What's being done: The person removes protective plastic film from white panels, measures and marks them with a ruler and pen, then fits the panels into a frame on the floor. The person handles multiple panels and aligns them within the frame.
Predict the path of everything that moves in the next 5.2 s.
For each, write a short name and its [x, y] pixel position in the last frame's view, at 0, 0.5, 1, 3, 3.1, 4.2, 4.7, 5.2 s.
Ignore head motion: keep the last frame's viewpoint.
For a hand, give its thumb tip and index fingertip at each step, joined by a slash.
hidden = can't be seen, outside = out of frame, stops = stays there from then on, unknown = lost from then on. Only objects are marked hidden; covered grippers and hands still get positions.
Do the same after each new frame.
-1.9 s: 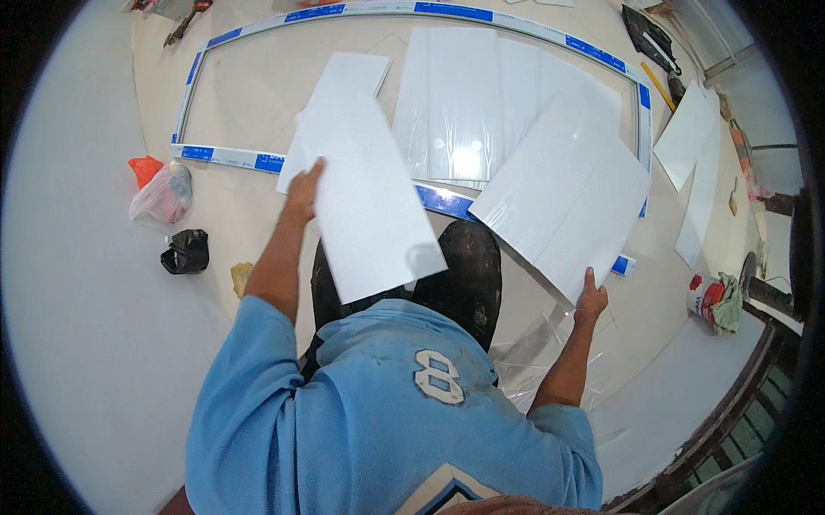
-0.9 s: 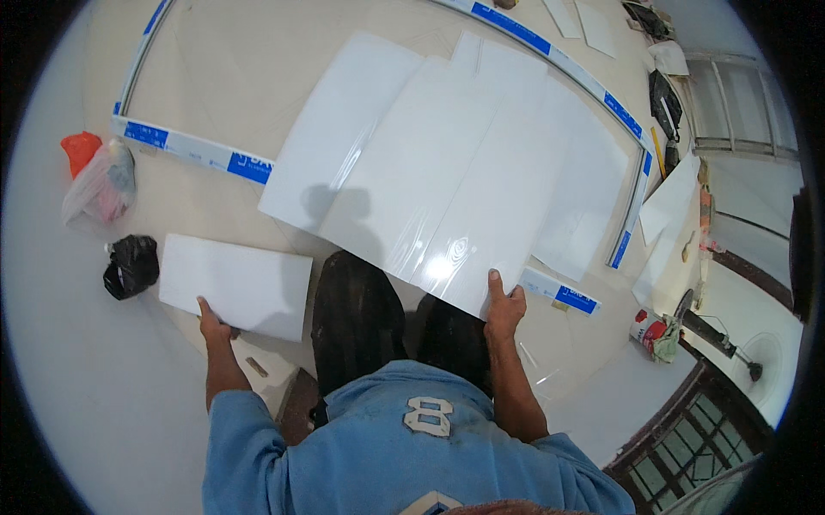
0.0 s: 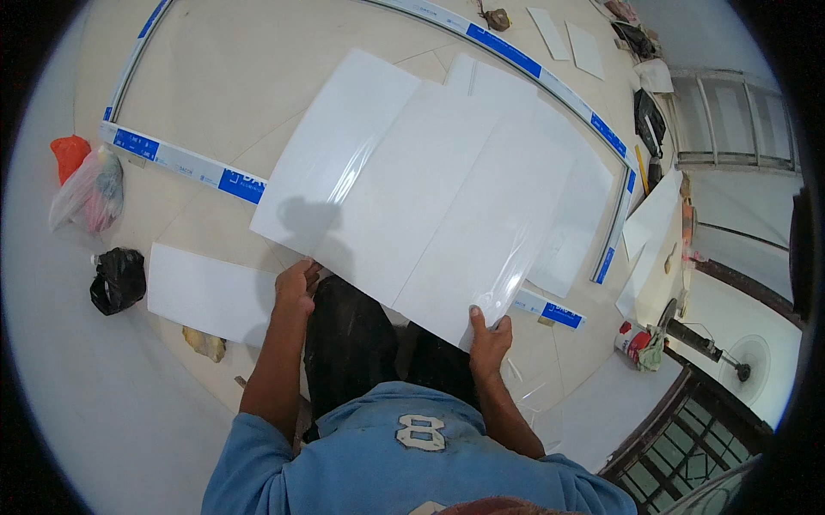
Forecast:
white panel: [400, 193] [406, 191] [463, 220] [497, 392] [494, 383] [524, 468] [576, 331] [535, 380]
white panel: [481, 225] [486, 221] [521, 232] [623, 369] [620, 372] [532, 244] [525, 48] [428, 228]
left hand: [308, 255]/[314, 257] [362, 222]/[345, 219] [385, 246]/[373, 233] [607, 197]/[607, 144] [586, 182]/[592, 130] [637, 138]/[593, 87] unknown
right hand: [476, 308]/[484, 314] [489, 301]/[496, 307] [549, 266]/[546, 268] [728, 322]/[722, 312] [728, 326]/[722, 315] [501, 397]/[486, 357] [534, 355]/[534, 339] [513, 382]/[504, 374]

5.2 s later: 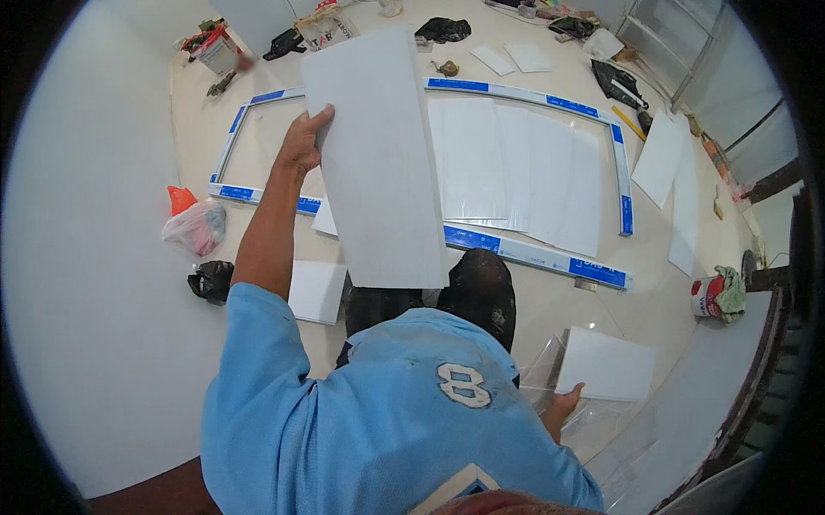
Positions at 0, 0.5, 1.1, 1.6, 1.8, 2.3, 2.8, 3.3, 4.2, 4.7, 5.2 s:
white panel: [378, 161] [395, 189] [382, 187] [332, 210] [311, 202] [294, 158] [289, 154] [283, 155] [255, 153] [247, 158] [240, 156]
left hand: [327, 108]/[334, 107] [352, 131]/[356, 125] [351, 153]/[357, 151] [294, 179]/[300, 181] [292, 172]/[298, 177] [272, 232]/[257, 232] [281, 233]/[262, 232] stops
right hand: [586, 380]/[577, 379] [563, 207]/[559, 196] [439, 85]/[447, 102] [433, 288]/[439, 293] [365, 213]/[369, 213] [319, 152]/[322, 152] [312, 150]/[314, 151] [306, 150]/[309, 152] [273, 153]/[276, 154] [263, 152]/[268, 157] [257, 151]/[263, 160]

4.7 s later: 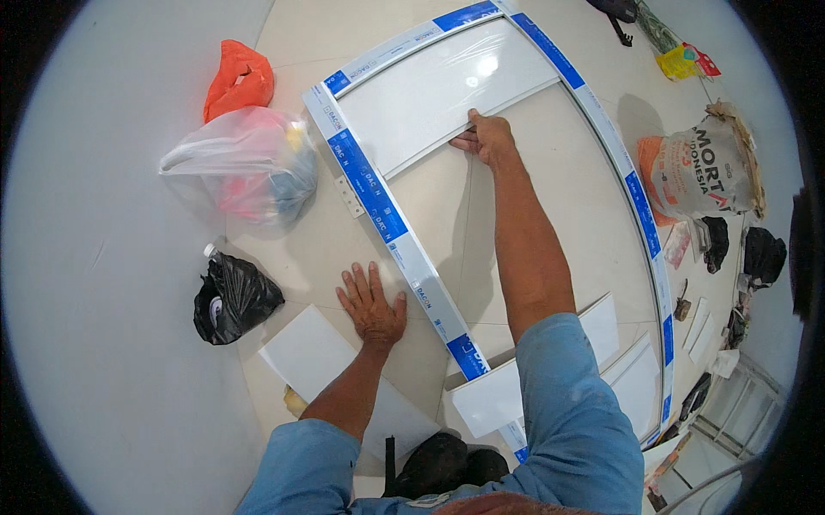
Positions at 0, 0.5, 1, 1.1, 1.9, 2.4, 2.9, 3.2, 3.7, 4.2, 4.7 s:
white panel: [586, 337] [586, 337] [586, 337] [586, 337] [560, 294] [540, 236] [536, 215] [521, 197] [504, 185] [496, 160] [485, 153]
left hand: [400, 296]/[369, 266] [397, 299]/[367, 269] [392, 284]/[367, 260] [389, 280]/[365, 255] [392, 255]/[368, 230] [399, 264]/[374, 238] [402, 268]/[377, 241] [404, 269]/[378, 242] [409, 270]/[382, 243] stops
right hand: [470, 111]/[467, 120] [464, 101]/[459, 124] [517, 320]/[515, 322] [552, 374]/[555, 378] [558, 322]/[557, 322] [548, 260]/[551, 268] [543, 237]/[543, 238] [535, 221]/[536, 225] [528, 204]/[529, 210] [509, 183]/[507, 183] [513, 181]/[513, 191]

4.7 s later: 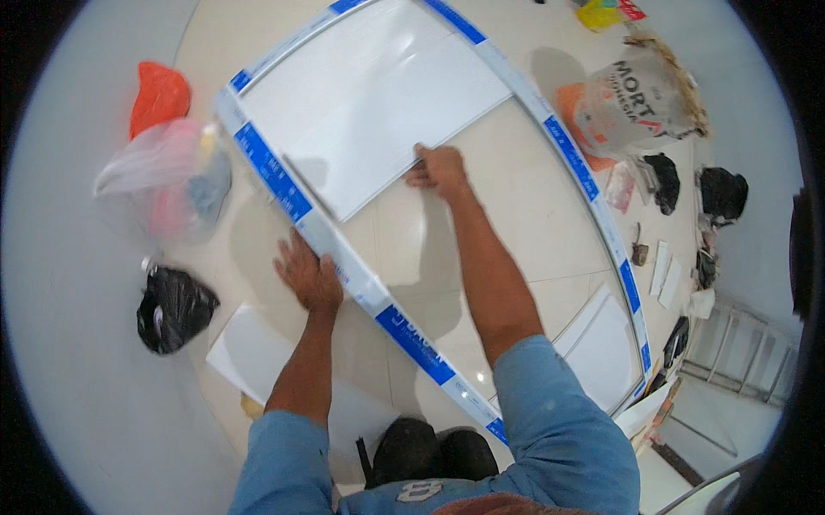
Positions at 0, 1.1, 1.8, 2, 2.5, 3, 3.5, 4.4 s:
white panel: [393, 122] [406, 124] [406, 133] [406, 133] [406, 133] [406, 133] [403, 128] [414, 121]
left hand: [334, 252]/[304, 228] [329, 251]/[300, 228] [333, 250]/[304, 226] [329, 248]/[304, 224] [321, 243]/[296, 221] [352, 229]/[320, 207] [354, 210]/[361, 194] [358, 213]/[363, 190]
right hand: [429, 147]/[432, 158] [428, 151]/[430, 163] [569, 164]/[588, 163] [606, 198]/[618, 197] [596, 203]/[603, 200] [585, 215]/[605, 209] [583, 211]/[599, 209] [582, 218]/[602, 217]

